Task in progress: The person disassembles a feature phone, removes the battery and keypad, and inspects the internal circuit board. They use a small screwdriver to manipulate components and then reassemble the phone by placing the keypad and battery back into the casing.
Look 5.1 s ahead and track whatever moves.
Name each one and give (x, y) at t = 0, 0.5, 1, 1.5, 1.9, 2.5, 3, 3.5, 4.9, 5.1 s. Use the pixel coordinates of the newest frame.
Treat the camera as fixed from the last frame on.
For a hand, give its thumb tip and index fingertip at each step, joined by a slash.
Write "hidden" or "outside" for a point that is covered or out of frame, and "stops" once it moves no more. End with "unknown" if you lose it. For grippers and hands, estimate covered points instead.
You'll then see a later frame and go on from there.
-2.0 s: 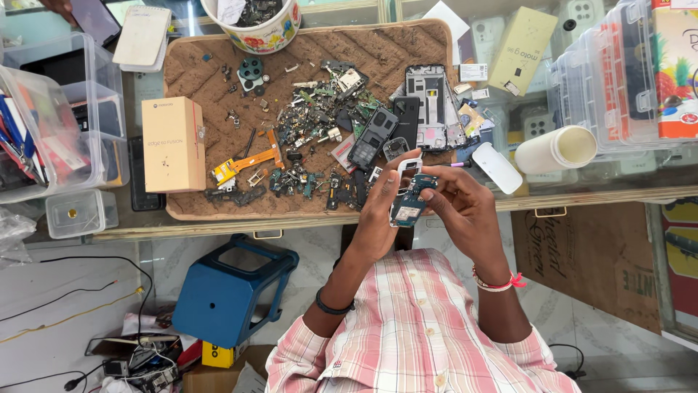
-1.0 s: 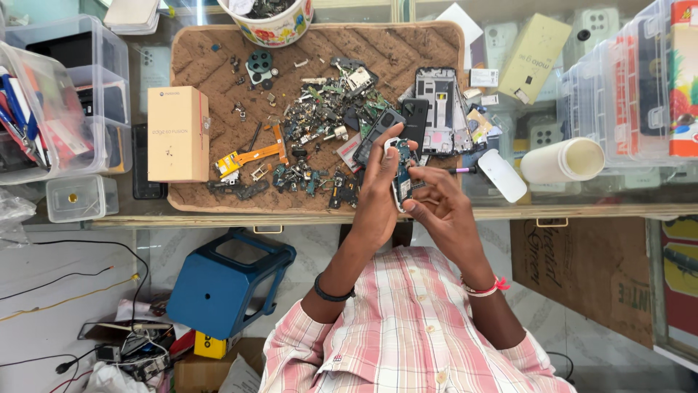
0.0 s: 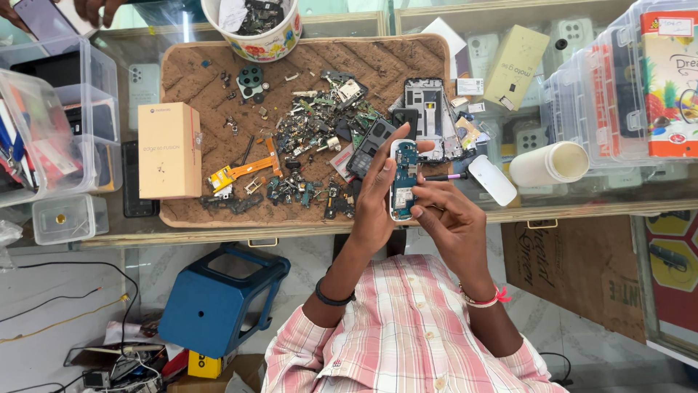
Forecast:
white phone front casing with keypad: (400, 181) (388, 180) (386, 188) (402, 209) (422, 208) (425, 190) (413, 170) (377, 171) (346, 206) (344, 203)
blue phone circuit board with screen: (405, 181) (392, 181) (389, 190) (409, 212) (424, 217) (425, 199) (414, 176) (384, 174) (371, 198) (359, 201)
left hand: (388, 159)/(404, 125) (363, 168)/(382, 129) (357, 193)/(367, 152) (386, 231)/(394, 199) (398, 226)/(412, 196) (400, 211)/(409, 174) (387, 183)/(392, 143) (358, 182)/(360, 143) (327, 184)/(348, 164) (340, 189)/(351, 167)
right hand: (415, 210)/(415, 188) (410, 217)/(414, 202) (403, 230)/(414, 222) (411, 237)/(422, 228) (423, 240)/(431, 234) (428, 228)/(438, 222) (428, 209)/(431, 206) (406, 203)/(412, 175) (382, 207)/(376, 191) (370, 209)/(368, 187)

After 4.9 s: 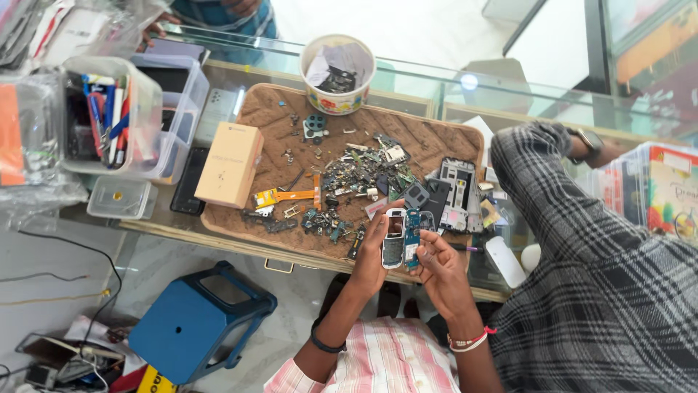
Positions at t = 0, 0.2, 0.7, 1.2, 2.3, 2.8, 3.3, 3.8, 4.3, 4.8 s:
white phone front casing with keypad: (394, 238) (391, 235) (375, 227) (376, 233) (385, 244) (380, 249) (366, 247) (364, 243) (368, 240) (361, 239)
blue phone circuit board with screen: (412, 238) (401, 238) (411, 229) (409, 236) (414, 259) (405, 262) (397, 260) (396, 265) (399, 266) (414, 263)
left hand: (383, 214)/(403, 202) (394, 221)/(404, 205) (367, 211)/(382, 185) (385, 221)/(398, 203) (401, 258)/(411, 226) (401, 257)/(403, 229) (388, 252)/(393, 228) (383, 238)/(391, 230) (392, 239)/(394, 220) (382, 242)/(390, 223)
right hand: (422, 248)/(417, 233) (412, 248)/(411, 227) (420, 240)/(406, 225) (419, 248)/(408, 227) (422, 273)/(413, 248) (410, 273)/(402, 251) (402, 273)/(396, 250) (403, 277)/(393, 254) (406, 278)/(397, 252) (422, 273)/(410, 252)

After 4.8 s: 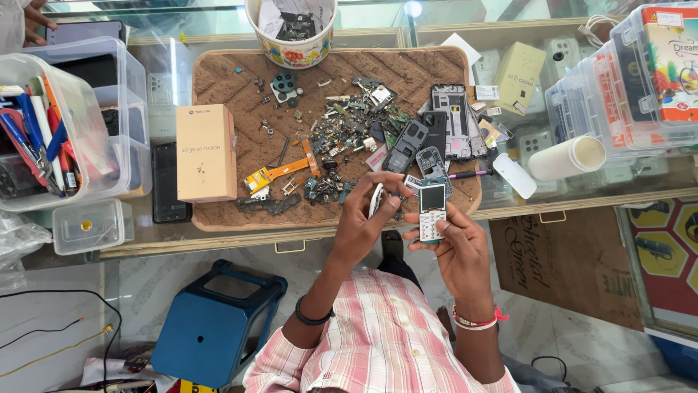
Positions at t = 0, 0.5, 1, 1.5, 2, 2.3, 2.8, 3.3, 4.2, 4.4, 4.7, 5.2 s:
white phone front casing with keypad: (376, 202) (384, 201) (425, 208) (437, 221) (380, 213) (367, 215) (372, 219) (377, 226) (400, 205) (398, 206) (393, 212) (393, 216)
blue phone circuit board with screen: (432, 212) (433, 208) (451, 204) (463, 219) (435, 206) (425, 198) (425, 193) (437, 187) (441, 196) (439, 201) (442, 204) (444, 207)
left hand: (399, 199)/(402, 177) (403, 196)/(410, 183) (442, 190)/(447, 176) (451, 203)/(457, 190) (346, 177)/(394, 169) (342, 173)/(389, 169) (345, 179)/(382, 183) (353, 193)/(396, 190) (379, 198)/(397, 169) (378, 200)/(395, 169) (364, 209)/(389, 175) (364, 215)/(389, 182)
right hand: (443, 219)/(425, 202) (445, 215)/(426, 199) (467, 208)/(441, 197) (486, 222)/(452, 208) (456, 216)/(426, 196) (446, 210)/(422, 189) (447, 206)/(422, 186) (458, 199)/(436, 187) (460, 210)/(434, 189) (458, 216)/(432, 195) (462, 218)/(437, 198) (452, 229)/(439, 204)

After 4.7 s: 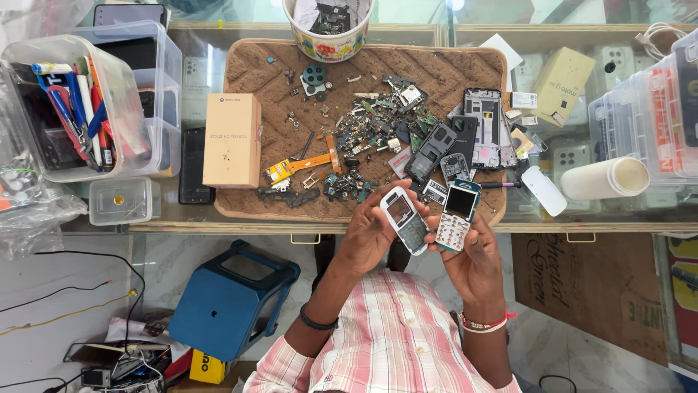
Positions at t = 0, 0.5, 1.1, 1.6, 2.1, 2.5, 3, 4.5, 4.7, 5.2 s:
white phone front casing with keypad: (406, 221) (405, 224) (404, 223) (388, 223) (387, 220) (391, 220) (391, 228) (396, 222) (397, 222) (402, 226)
blue phone circuit board with screen: (457, 216) (459, 220) (463, 225) (450, 227) (430, 219) (418, 217) (426, 222) (434, 220) (434, 223) (435, 226)
left hand: (376, 215)/(406, 181) (375, 220)/(405, 188) (374, 216)/(405, 184) (365, 191)/(400, 183) (370, 194)/(403, 186) (410, 226)/(412, 198) (430, 245)/(417, 208) (416, 209)/(418, 204) (416, 211)/(417, 206) (419, 217)/(418, 208)
right hand: (477, 233)/(453, 209) (464, 245)/(454, 216) (490, 243)/(452, 224) (472, 232)/(439, 237) (443, 240)/(427, 221) (415, 245)/(421, 224) (434, 254)/(428, 230) (426, 231)/(437, 222) stops

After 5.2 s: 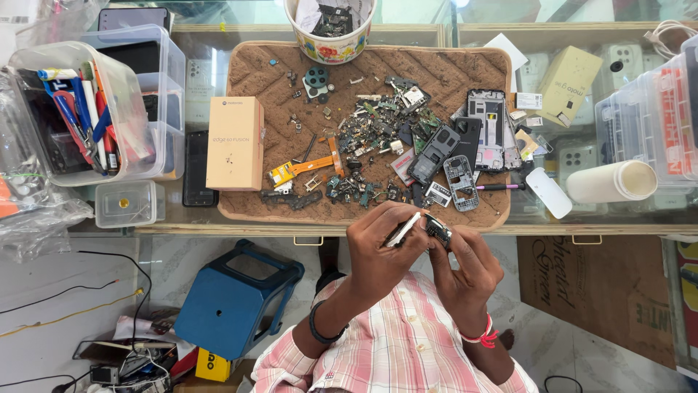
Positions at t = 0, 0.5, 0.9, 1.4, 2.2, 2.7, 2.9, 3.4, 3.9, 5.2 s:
white phone front casing with keypad: (404, 229) (401, 229) (405, 237) (406, 239) (418, 243) (417, 243) (417, 241) (421, 244) (424, 249) (389, 218)
blue phone circuit board with screen: (437, 229) (436, 229) (442, 228) (439, 224) (446, 233) (445, 230) (444, 228) (446, 229) (448, 232) (443, 215)
left hand: (421, 220)/(419, 211) (421, 220)/(417, 213) (427, 226)/(424, 217) (434, 232)/(430, 215) (442, 243)/(443, 227) (443, 237)/(443, 221) (443, 239)/(443, 219) (445, 239)/(446, 219) (445, 244)/(448, 223) (393, 198)/(410, 190)
right hand: (429, 238)/(442, 225) (430, 238)/(443, 226) (436, 239)/(445, 228) (455, 229)/(455, 214) (456, 231)/(458, 227) (461, 228)/(456, 220) (460, 226)/(457, 218) (459, 224)/(459, 219) (459, 227)/(460, 222) (465, 198)/(458, 200)

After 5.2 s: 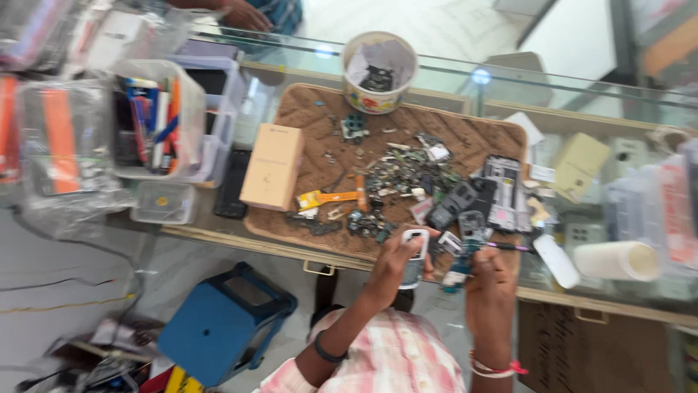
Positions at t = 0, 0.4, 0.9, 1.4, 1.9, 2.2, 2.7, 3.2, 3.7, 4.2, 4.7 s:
white phone front casing with keypad: (412, 258) (432, 253) (429, 234) (412, 200) (407, 205) stops
blue phone circuit board with screen: (461, 265) (480, 260) (498, 252) (494, 259) (456, 255) (435, 250) (450, 259) (459, 261) (463, 258) stops
small purple and black screwdriver: (509, 247) (509, 247) (509, 247) (509, 247) (509, 247) (509, 247) (515, 247) (537, 277) (508, 266) stops
left hand: (419, 239)/(435, 236) (442, 240)/(444, 226) (429, 217)/(434, 198) (409, 203)/(413, 164) (447, 252)/(446, 236) (439, 251)/(444, 251) (452, 265)/(454, 249) (455, 268)/(465, 252) stops
right hand: (485, 253)/(477, 253) (496, 246)/(485, 247) (515, 240)/(504, 243) (510, 246)/(499, 245) (469, 261)/(469, 255) (480, 259)/(484, 252) (520, 255)/(518, 243) (543, 275)/(539, 256) (493, 265)/(493, 262) (486, 261)/(518, 253) (489, 261)/(522, 256)

